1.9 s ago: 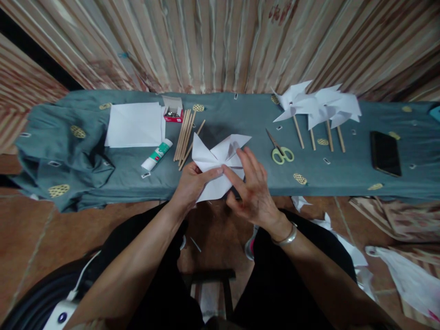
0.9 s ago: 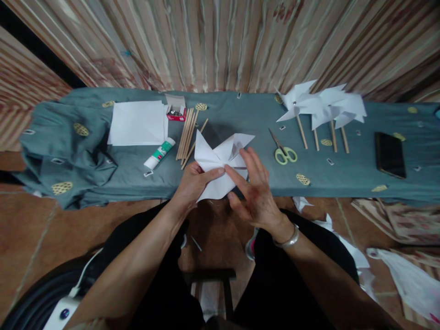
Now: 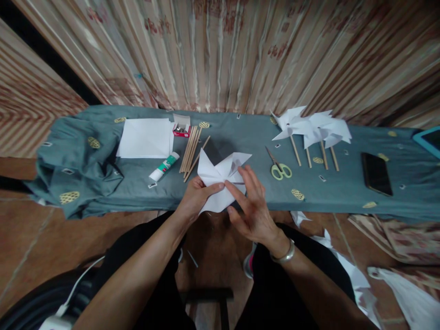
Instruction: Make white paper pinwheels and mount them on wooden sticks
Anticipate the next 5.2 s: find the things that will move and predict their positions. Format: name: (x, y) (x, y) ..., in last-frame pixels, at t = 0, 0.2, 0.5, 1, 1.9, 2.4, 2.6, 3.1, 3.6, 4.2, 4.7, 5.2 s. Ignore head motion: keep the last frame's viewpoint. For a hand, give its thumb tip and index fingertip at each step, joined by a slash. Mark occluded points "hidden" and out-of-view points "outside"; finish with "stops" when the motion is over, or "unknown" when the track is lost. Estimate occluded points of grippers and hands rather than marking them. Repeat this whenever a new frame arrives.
white folded paper pinwheel: (222, 180) (223, 180) (224, 180) (226, 180) (237, 190) (237, 190) (236, 191) (235, 190) (233, 185) (230, 186) (230, 189) (226, 193)
left hand: (229, 185)/(224, 179) (229, 185)/(224, 180) (230, 186)/(225, 181) (230, 187)/(224, 180) (236, 198)/(231, 188) (234, 200)/(230, 188) (234, 200)/(231, 188) (234, 200)/(230, 186) (234, 194)/(228, 184) (230, 193)/(224, 183) (232, 197)/(223, 186) (224, 202)/(221, 189)
right hand: (230, 208)/(225, 182) (229, 208)/(225, 182) (228, 210)/(225, 184) (233, 207)/(237, 177) (235, 196)/(241, 172) (235, 196)/(239, 177) (234, 197)/(237, 180) (232, 196)/(234, 183) (230, 193)/(234, 180) (228, 192)/(229, 183) (225, 196)/(228, 189) (220, 202)/(224, 194)

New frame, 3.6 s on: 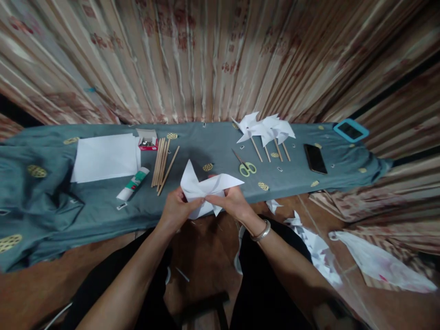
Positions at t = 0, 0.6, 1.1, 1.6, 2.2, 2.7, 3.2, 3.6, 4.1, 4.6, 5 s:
white folded paper pinwheel: (206, 191) (204, 192) (203, 195) (200, 200) (193, 197) (193, 193) (188, 190) (177, 187) (153, 187) (142, 191) (139, 192)
left hand: (207, 199)/(202, 190) (204, 198)/(198, 190) (206, 202)/(197, 194) (200, 208)/(196, 197) (193, 205)/(189, 198) (193, 201)/(189, 193) (187, 197)/(185, 187) (176, 193)/(175, 187) (152, 194)/(152, 191) (140, 198)/(142, 195) (138, 198)/(139, 195)
right hand: (203, 198)/(206, 185) (201, 198)/(203, 190) (198, 203)/(202, 196) (194, 208)/(199, 200) (192, 207)/(196, 194) (191, 200)/(195, 189) (186, 197)/(189, 187) (209, 170)/(211, 166) (151, 142)/(148, 145) (149, 147)/(148, 148) (147, 144)/(149, 147)

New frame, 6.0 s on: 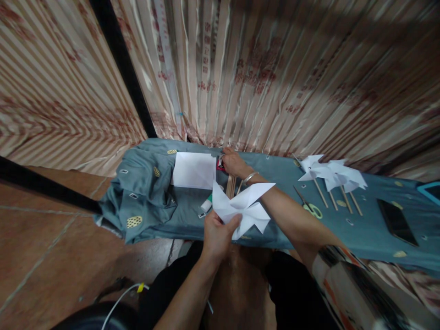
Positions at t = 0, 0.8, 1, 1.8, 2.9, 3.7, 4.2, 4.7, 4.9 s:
white folded paper pinwheel: (241, 208) (243, 208) (243, 208) (232, 196) (249, 196) (282, 204) stops
small metal thumbtack: hidden hidden (227, 162) (267, 196) (273, 196) (287, 213) stops
left hand: (244, 214)/(237, 211) (245, 214)/(239, 212) (245, 214)/(239, 212) (238, 201)/(227, 197) (254, 202)/(245, 199) (287, 210)/(278, 205) stops
right hand: (225, 162)/(222, 162) (227, 161)/(225, 163) (227, 161)/(228, 164) (267, 196)/(267, 199) (275, 199)/(271, 198) (288, 215)/(286, 215) (291, 216)/(289, 214) stops

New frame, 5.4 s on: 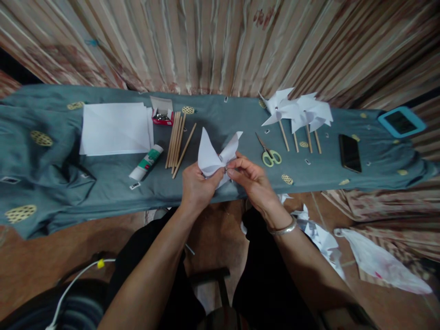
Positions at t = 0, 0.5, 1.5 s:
right hand: (227, 171)/(227, 170) (224, 170)/(226, 169) (226, 173)/(233, 147)

